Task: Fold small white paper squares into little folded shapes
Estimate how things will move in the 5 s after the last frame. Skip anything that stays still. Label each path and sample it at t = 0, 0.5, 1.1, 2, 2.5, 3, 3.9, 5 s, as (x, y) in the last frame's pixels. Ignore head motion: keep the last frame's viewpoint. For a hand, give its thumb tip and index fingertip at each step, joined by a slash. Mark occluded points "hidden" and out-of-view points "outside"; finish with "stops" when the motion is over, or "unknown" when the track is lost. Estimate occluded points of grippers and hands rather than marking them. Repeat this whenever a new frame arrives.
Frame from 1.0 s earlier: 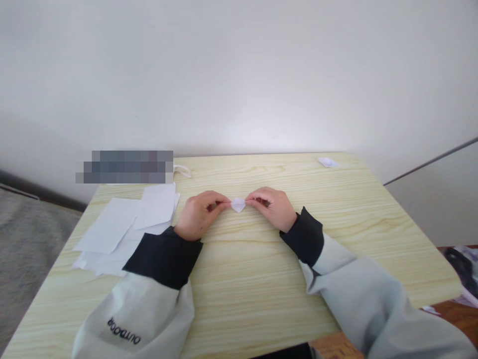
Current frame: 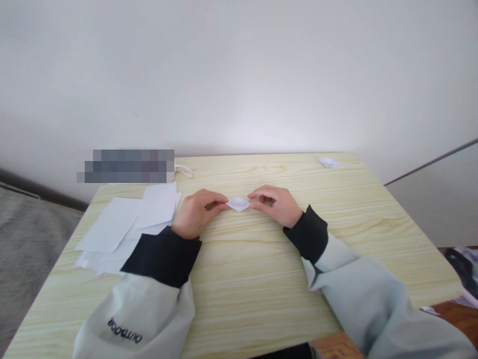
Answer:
small folded white paper boat: (238, 203) (240, 204) (239, 203) (241, 200) (240, 200) (239, 200) (237, 203) (332, 170)
left hand: (230, 204)/(228, 201) (230, 204)/(232, 204) (230, 203)/(230, 203) (232, 205)/(240, 190) (235, 206)/(236, 188) (234, 207)/(237, 188) (235, 206)/(233, 200) (234, 204)/(236, 202)
right hand: (248, 206)/(248, 201) (250, 202)/(249, 204) (249, 200)/(248, 202) (245, 209)/(249, 202) (238, 220)/(247, 201) (238, 218)/(246, 202) (247, 204)/(244, 201) (341, 174)/(338, 175)

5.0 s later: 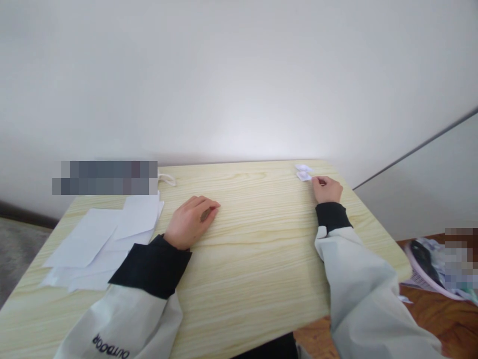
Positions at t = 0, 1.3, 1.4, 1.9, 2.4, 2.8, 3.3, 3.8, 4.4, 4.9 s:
small white paper sheet: (139, 215) (139, 215) (139, 215) (139, 215) (139, 215) (139, 215) (147, 218) (190, 200) (221, 211) (219, 209)
left hand: (217, 210)/(220, 209) (218, 210)/(220, 209) (218, 210)/(220, 209) (218, 210)/(220, 208) (215, 210)/(220, 207) (179, 220)/(178, 200) (152, 227)/(153, 215) (182, 206)/(195, 199) (216, 211)/(213, 196) (214, 211)/(212, 196)
right hand: (315, 179)/(313, 180) (318, 173)/(317, 173) (318, 173)/(317, 172) (319, 174)/(317, 173) (265, 188)/(262, 187) (233, 199)/(229, 199) (232, 200)/(229, 202) (233, 200)/(229, 196) (231, 203)/(231, 194) (225, 209)/(228, 196)

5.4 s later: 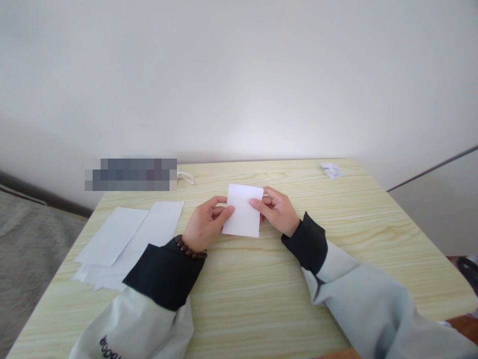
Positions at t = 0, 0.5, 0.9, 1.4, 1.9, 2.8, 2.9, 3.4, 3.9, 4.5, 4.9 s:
small white paper sheet: (243, 210) (243, 215) (243, 213) (243, 214) (241, 215) (241, 215) (241, 215) (241, 215) (241, 216) (240, 217) (242, 223)
left hand: (238, 207)/(234, 204) (219, 190)/(233, 203) (237, 209)/(230, 205) (238, 210)/(232, 205) (238, 207)/(235, 205) (238, 208)/(235, 205) (238, 208)/(235, 205) (238, 207)/(235, 205) (238, 207)/(235, 205) (238, 208)/(235, 207) (242, 213)/(240, 212)
right hand: (250, 202)/(252, 201) (257, 209)/(240, 207) (256, 204)/(243, 198) (248, 205)/(246, 203) (247, 208)/(244, 205) (247, 209)/(244, 205) (247, 209)/(245, 205) (247, 209)/(244, 205) (247, 209)/(245, 205) (247, 210)/(244, 206) (243, 212)/(241, 212)

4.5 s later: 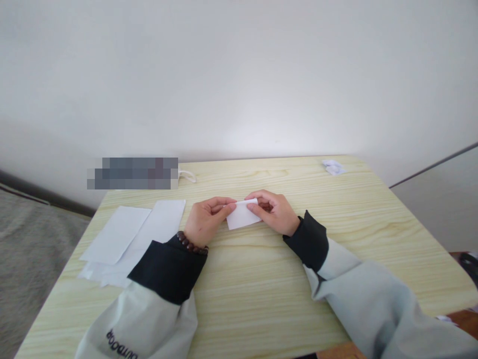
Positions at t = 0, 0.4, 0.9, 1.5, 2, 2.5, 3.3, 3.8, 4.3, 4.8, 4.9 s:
small white paper sheet: (242, 214) (244, 220) (243, 224) (240, 218) stops
left hand: (240, 205)/(236, 204) (244, 211)/(241, 210) (241, 213)/(239, 213) (238, 207)/(236, 208) (241, 212)/(238, 211) (236, 212)/(238, 211) (235, 208)/(235, 211) (234, 212)/(238, 207) stops
right hand: (248, 207)/(245, 203) (245, 209)/(242, 210) (245, 214)/(243, 214) (257, 208)/(257, 209) (246, 211)/(244, 215) (248, 212)/(245, 213) (249, 206)/(251, 205) (249, 207)/(247, 206) (247, 212)/(244, 211) stops

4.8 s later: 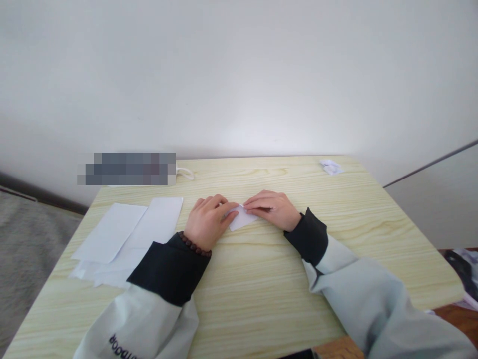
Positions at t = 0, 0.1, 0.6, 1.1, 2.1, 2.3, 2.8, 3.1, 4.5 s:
left hand: (236, 211)/(237, 207) (236, 211)/(236, 207) (235, 209)/(235, 207) (232, 209)/(236, 203) (233, 209)/(237, 206) (233, 210)/(237, 206) (231, 210)/(237, 207) (232, 210)/(237, 208) (239, 213)/(239, 218)
right hand: (247, 211)/(244, 212) (247, 210)/(245, 209) (249, 207)/(242, 208) (251, 209)/(241, 212) (252, 209)/(243, 214) (252, 209)/(243, 213) (254, 214)/(244, 214) (257, 209)/(250, 211) (253, 212)/(256, 218)

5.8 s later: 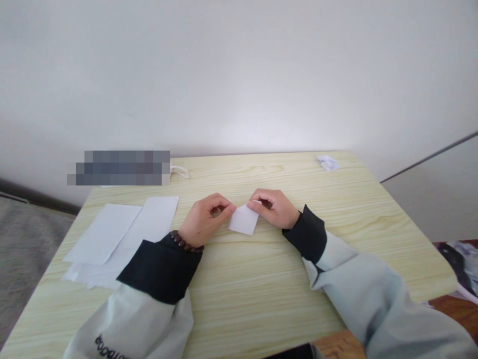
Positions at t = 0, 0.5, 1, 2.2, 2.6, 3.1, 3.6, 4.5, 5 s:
small white paper sheet: (243, 219) (249, 218) (245, 203) (243, 199) stops
left hand: (235, 207)/(233, 213) (239, 213)/(240, 207) (233, 203)/(232, 201) (236, 208)/(239, 205) (239, 209)/(240, 207) (241, 217)/(245, 208) (240, 218)/(249, 205) (240, 217)/(248, 210) (240, 217)/(249, 210)
right hand: (248, 206)/(251, 210) (247, 205)/(249, 207) (248, 204)/(247, 183) (252, 205)/(249, 206) (251, 209)/(248, 208) (250, 200)/(254, 200) stops

